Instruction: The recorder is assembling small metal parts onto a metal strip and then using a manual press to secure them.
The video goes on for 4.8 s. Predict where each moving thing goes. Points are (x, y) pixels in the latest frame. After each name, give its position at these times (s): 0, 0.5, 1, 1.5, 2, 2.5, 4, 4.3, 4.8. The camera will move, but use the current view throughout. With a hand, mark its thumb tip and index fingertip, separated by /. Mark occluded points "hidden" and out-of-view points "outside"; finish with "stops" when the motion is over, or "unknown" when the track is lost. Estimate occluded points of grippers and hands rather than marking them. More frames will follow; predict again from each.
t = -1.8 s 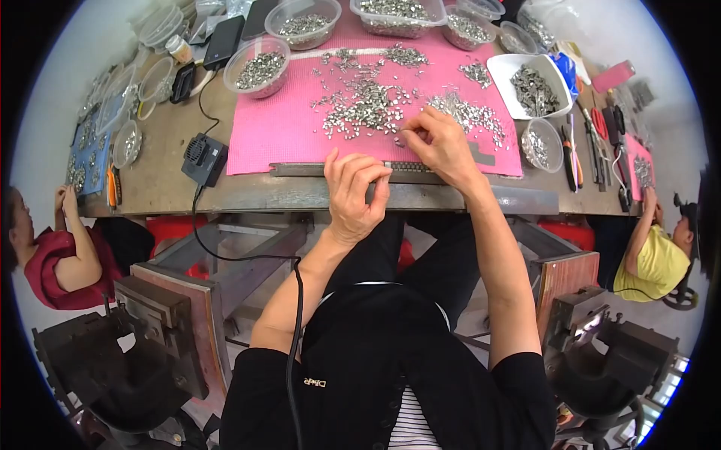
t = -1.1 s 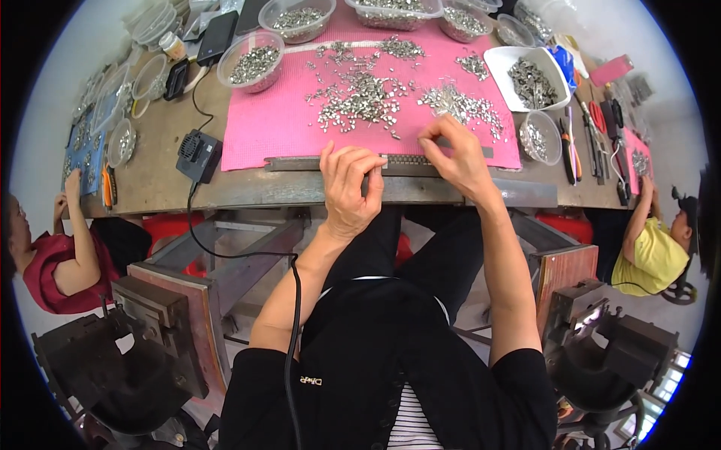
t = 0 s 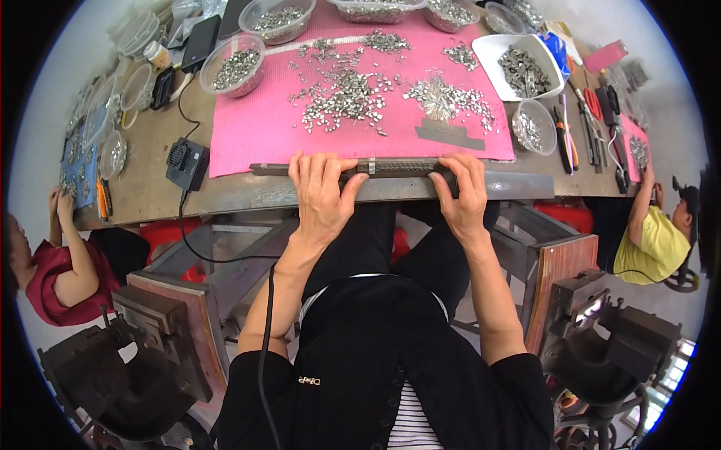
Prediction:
left hand: (362, 175)/(350, 161) (363, 175)/(349, 160) (392, 156)/(375, 122) (364, 136)/(357, 130) (355, 127)/(350, 124) (357, 124)/(354, 118) (378, 161)/(377, 150) stops
right hand: (434, 174)/(444, 159) (435, 173)/(443, 156) (389, 120)/(386, 108) (400, 128)/(398, 119) (396, 128)/(397, 123) (394, 128)/(398, 122) (399, 143)/(399, 137) (387, 120)/(393, 117) (398, 156)/(400, 149)

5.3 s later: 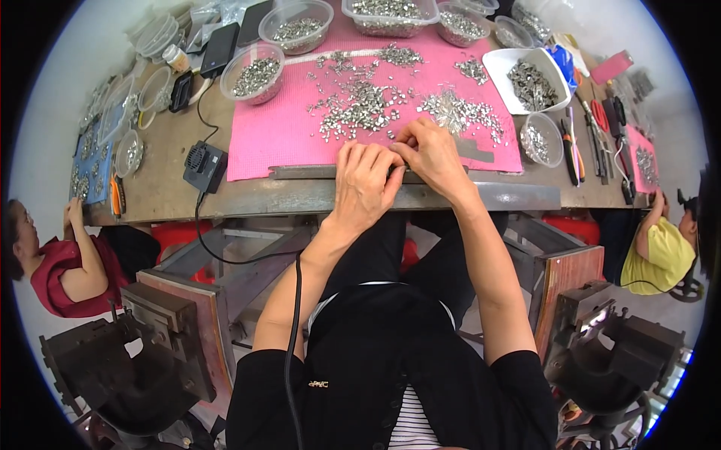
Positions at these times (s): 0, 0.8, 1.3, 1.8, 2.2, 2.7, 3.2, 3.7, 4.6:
left hand: (399, 169)/(396, 163) (394, 164)/(391, 157) (387, 149)/(387, 142) (387, 140)/(385, 134) (381, 149)/(381, 143) (384, 151)/(383, 145) (410, 170)/(411, 161) (413, 168)/(411, 163) (411, 164)/(409, 160)
right hand: (399, 143)/(404, 138) (412, 157)/(413, 152) (405, 142)/(412, 139) (422, 163)/(422, 159) (421, 110)/(423, 104) (428, 138)/(430, 136) (432, 162)/(435, 158) (422, 140)/(422, 132) (402, 122)/(408, 116)

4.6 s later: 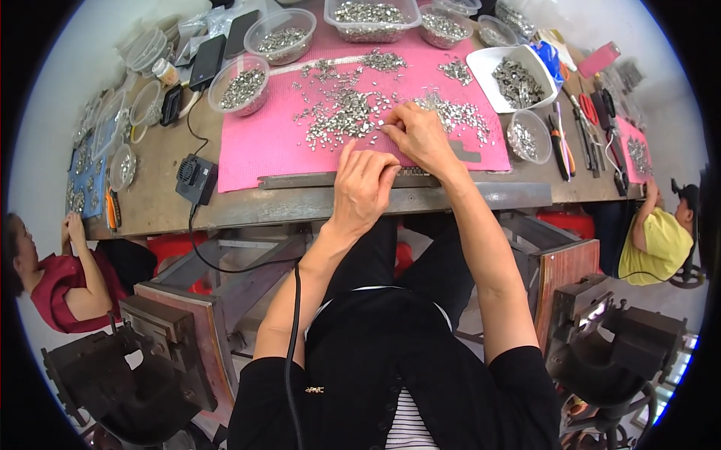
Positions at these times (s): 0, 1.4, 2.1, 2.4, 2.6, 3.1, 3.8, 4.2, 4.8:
long dark metal jig bar: (358, 179) (358, 179) (358, 179) (358, 179) (359, 180) (350, 180) (409, 180) (403, 180) (399, 185)
silver metal link band: (411, 172) (411, 172) (411, 172) (411, 172) (411, 172) (397, 173) (411, 178) (418, 181) (412, 182)
left hand: (396, 168)/(394, 164) (383, 176)/(382, 170) (385, 177)/(384, 170) (385, 176)/(384, 170) (378, 174)/(376, 169) (293, 194)/(282, 172) (397, 188)/(406, 160) (389, 192)/(403, 166) (393, 194)/(396, 165)
right hand: (386, 127)/(393, 121) (424, 164)/(424, 160) (376, 134)/(385, 129) (420, 153)/(426, 149) (427, 173)/(431, 167) (425, 172)/(430, 163) (454, 177)/(456, 161) (446, 180)/(445, 175) (465, 85)/(470, 89)

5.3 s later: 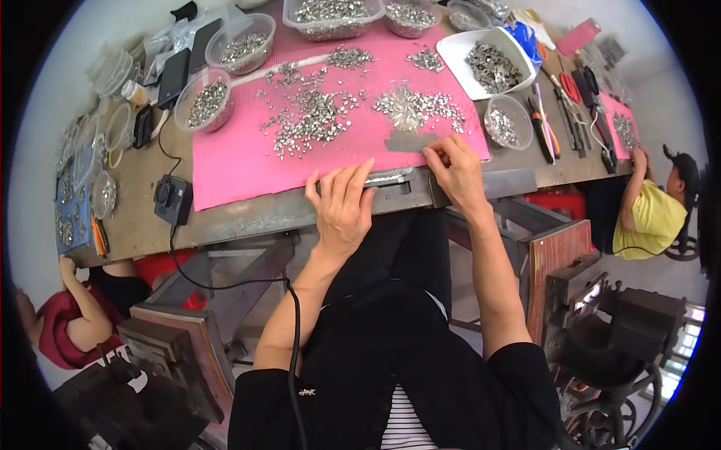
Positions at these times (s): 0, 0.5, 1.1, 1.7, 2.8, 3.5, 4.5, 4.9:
left hand: (370, 189)/(368, 160) (372, 190)/(369, 161) (372, 190)/(371, 161) (371, 183)/(370, 155) (337, 70)/(334, 60) (360, 98)/(355, 96) (359, 140)/(354, 136) (348, 148)/(345, 144)
right hand: (428, 150)/(432, 149) (420, 165)/(421, 160) (407, 177)/(408, 170) (406, 169)/(406, 162) (404, 119)/(405, 117) (394, 122)/(398, 122) (403, 154)/(401, 148) (365, 140)/(362, 134)

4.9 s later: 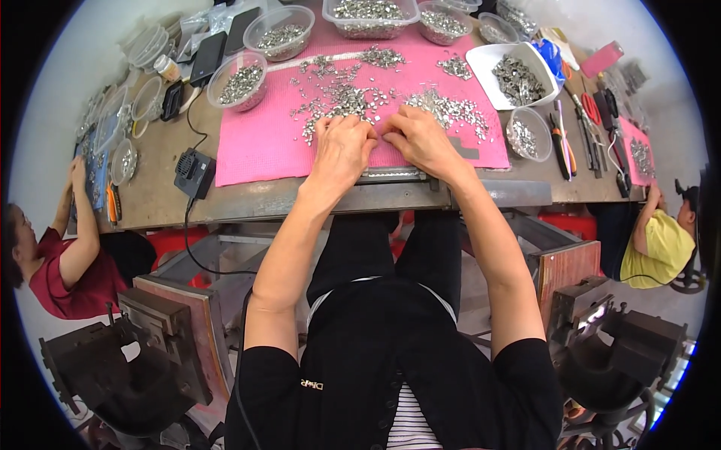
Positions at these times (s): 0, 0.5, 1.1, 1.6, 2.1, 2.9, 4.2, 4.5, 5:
silver metal link band: (391, 174) (391, 174) (415, 173) (399, 174) (394, 175) (402, 173) stops
left hand: (373, 141)/(371, 137) (393, 157)/(391, 152) (404, 173)/(404, 166) (398, 182)/(399, 152) (396, 183)/(395, 146) (409, 117)/(405, 112) (404, 172)/(400, 167) (404, 172)/(400, 167) (407, 175)/(406, 169)
right hand: (391, 135)/(388, 130) (401, 138)/(407, 134) (413, 144)/(417, 140) (415, 172)/(418, 167) (410, 176)/(412, 170) (425, 129)/(428, 124) (424, 173)/(428, 168) stops

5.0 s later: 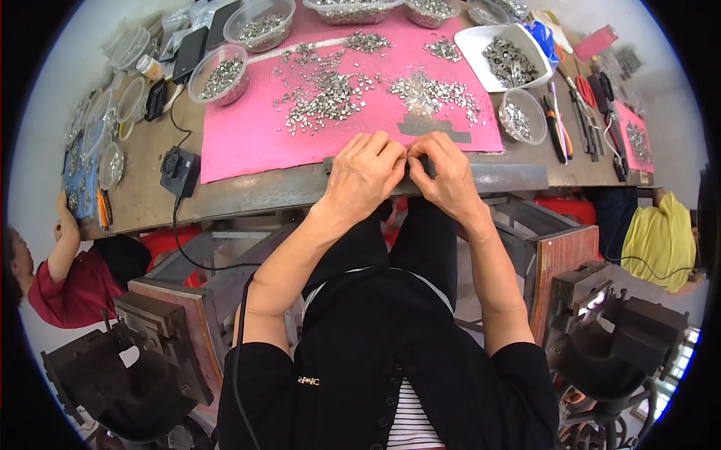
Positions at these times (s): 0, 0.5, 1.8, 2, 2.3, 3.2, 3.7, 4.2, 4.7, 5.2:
left hand: (396, 163)/(395, 156) (388, 168)/(390, 148) (391, 169)/(389, 145) (389, 170)/(388, 143) (389, 169)/(388, 144) (390, 169)/(386, 145) (390, 169)/(384, 141) (383, 168)/(378, 141) (307, 137)/(299, 122) (294, 100)/(299, 81)
right hand: (413, 161)/(416, 154) (422, 128)/(416, 119) (420, 131)/(423, 126) (423, 128)/(421, 122) (412, 130)/(412, 123) (415, 128)/(416, 123) (406, 152)/(409, 147) (404, 158)/(408, 153) (403, 157)/(402, 150) (329, 76)/(326, 74)

